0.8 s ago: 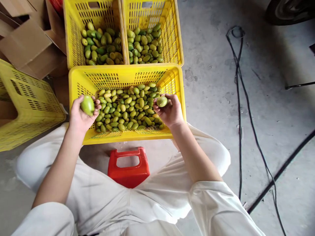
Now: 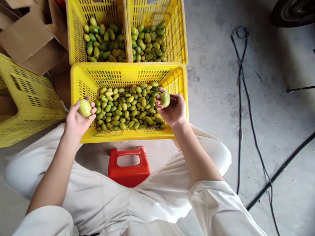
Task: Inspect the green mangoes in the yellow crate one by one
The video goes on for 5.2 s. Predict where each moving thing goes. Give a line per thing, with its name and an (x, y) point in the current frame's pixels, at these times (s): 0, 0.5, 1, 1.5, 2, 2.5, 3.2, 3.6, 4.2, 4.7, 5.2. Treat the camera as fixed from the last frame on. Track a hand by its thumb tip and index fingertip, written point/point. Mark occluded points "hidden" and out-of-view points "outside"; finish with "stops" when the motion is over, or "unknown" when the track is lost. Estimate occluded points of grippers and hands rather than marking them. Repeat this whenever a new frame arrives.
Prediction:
light green mango: (85, 108) (85, 101) (79, 100) (70, 96) (85, 106) (91, 97) (96, 99) (105, 103) (102, 107) (101, 103) hidden
small green mango: (165, 99) (163, 96) (165, 97) (165, 99) (157, 104) (159, 100) (158, 97) (155, 97) (157, 61) hidden hidden
left hand: (82, 98)/(85, 100) (79, 95)/(84, 97) (71, 87)/(83, 96) (56, 84)/(69, 89) (96, 105)/(87, 101) (89, 89)/(89, 89) (91, 96)/(95, 88) (106, 107)/(99, 98) (104, 103)/(104, 103) (101, 96)/(101, 94) (110, 82)/(107, 78)
right hand: (166, 87)/(160, 90) (165, 90)/(159, 92) (169, 86)/(162, 91) (167, 92)/(164, 91) (151, 102)/(152, 94) (159, 96)/(156, 88) (161, 96)/(156, 88) (154, 102)/(153, 85) (162, 58)/(156, 61) (144, 124)/(145, 118) (147, 125)/(147, 122)

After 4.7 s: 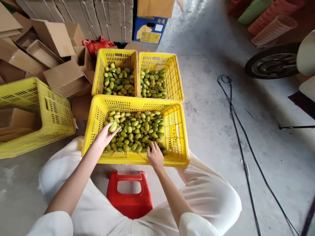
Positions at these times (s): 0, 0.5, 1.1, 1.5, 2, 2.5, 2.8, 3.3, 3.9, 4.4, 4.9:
plump yellow-green mango: hidden hidden hidden hidden hidden hidden hidden (113, 133) (112, 142) (124, 132) (127, 120)
small oval green mango: hidden hidden hidden hidden hidden hidden hidden hidden hidden (149, 129) (159, 126)
left hand: (114, 121)/(114, 119) (122, 109)/(120, 105) (114, 138)/(110, 133) (115, 136)/(110, 132) (114, 137)/(111, 132) (115, 132)/(113, 130) (115, 133)/(110, 130) (117, 136)/(112, 131) (119, 142)/(112, 138) (125, 132)/(122, 131) (127, 119)/(123, 120)
right hand: (148, 148)/(149, 142) (150, 149)/(150, 146) (153, 152)/(150, 151) (154, 152)/(150, 153) (154, 153)/(151, 154) (152, 153)/(149, 156) (151, 154)/(149, 156) (149, 142)/(148, 139) (143, 138)/(144, 137) (147, 129)/(150, 129) (159, 124)/(163, 125)

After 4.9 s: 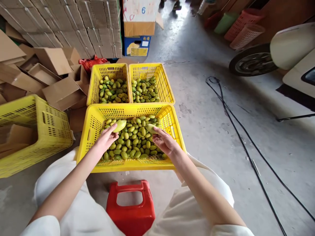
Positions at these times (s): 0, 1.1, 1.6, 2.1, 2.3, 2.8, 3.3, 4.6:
plump yellow-green mango: (120, 125) (116, 132) (122, 130) (120, 130) (124, 132) (119, 132) (120, 129) hidden
left hand: (120, 124)/(116, 126) (124, 128)/(122, 126) (126, 129)/(124, 125) (125, 126)/(125, 124) (126, 127)/(124, 127) (126, 126)/(124, 125) (124, 123)/(124, 123) unknown
right hand: (151, 126)/(155, 127) (149, 126)/(153, 126) (147, 127)/(147, 124) (148, 128)/(150, 127) (150, 126)/(148, 123) (147, 127)/(150, 126) (147, 125)/(148, 122) (151, 121)/(147, 123)

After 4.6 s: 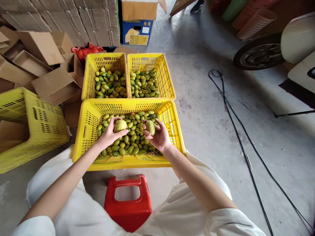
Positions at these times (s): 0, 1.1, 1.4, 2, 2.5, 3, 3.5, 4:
small oval green mango: (150, 127) (150, 130) (151, 129) (149, 130) (145, 127) (150, 131) (143, 132) (146, 133)
right hand: (149, 119)/(146, 121) (144, 125)/(145, 122) (145, 121)/(146, 122) (144, 125)/(147, 123) (147, 123)/(145, 121) (144, 125)/(146, 123) (142, 127)/(143, 125) (143, 124)/(144, 125)

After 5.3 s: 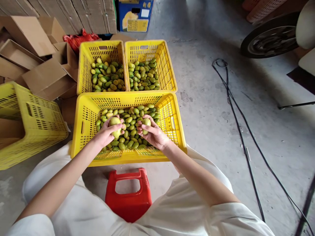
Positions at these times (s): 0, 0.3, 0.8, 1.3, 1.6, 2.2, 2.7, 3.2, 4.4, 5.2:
small oval green mango: (146, 126) (144, 124) (150, 123) (153, 121) (150, 126) (146, 125) (151, 129) (146, 124) (148, 130) (149, 128)
left hand: (124, 125)/(118, 117) (115, 116)/(118, 115) (124, 127)/(120, 120) (118, 118)/(120, 117) (122, 123)/(116, 117) (121, 120)/(120, 118) (127, 126)/(122, 126) (113, 115)/(118, 118) (124, 122)/(121, 120) (120, 115)/(114, 117)
right hand: (139, 126)/(144, 118) (146, 117)/(143, 116) (144, 119)/(146, 114) (150, 110)/(144, 113) (146, 117)/(149, 119) (144, 117)/(145, 120) (143, 117)/(148, 121) (147, 122)/(148, 118) (140, 127)/(144, 122) (142, 124)/(147, 119)

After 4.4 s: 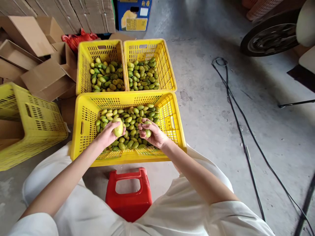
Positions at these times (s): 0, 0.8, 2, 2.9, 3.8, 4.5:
plump yellow-green mango: (118, 127) (116, 125) (115, 132) (119, 126) (111, 124) (118, 122)
small oval green mango: (147, 130) (149, 128) (144, 123) (142, 124) (147, 128) (144, 123)
left hand: (123, 122)/(120, 120) (119, 115)/(114, 118) (124, 129)/(122, 126) (122, 121)/(122, 118) (118, 118)/(113, 116) (117, 115)/(116, 114)
right hand: (139, 127)/(144, 122) (141, 124)/(146, 119) (145, 117)/(142, 115) (142, 118)/(140, 117) (141, 121)/(145, 120) (147, 116)/(143, 113)

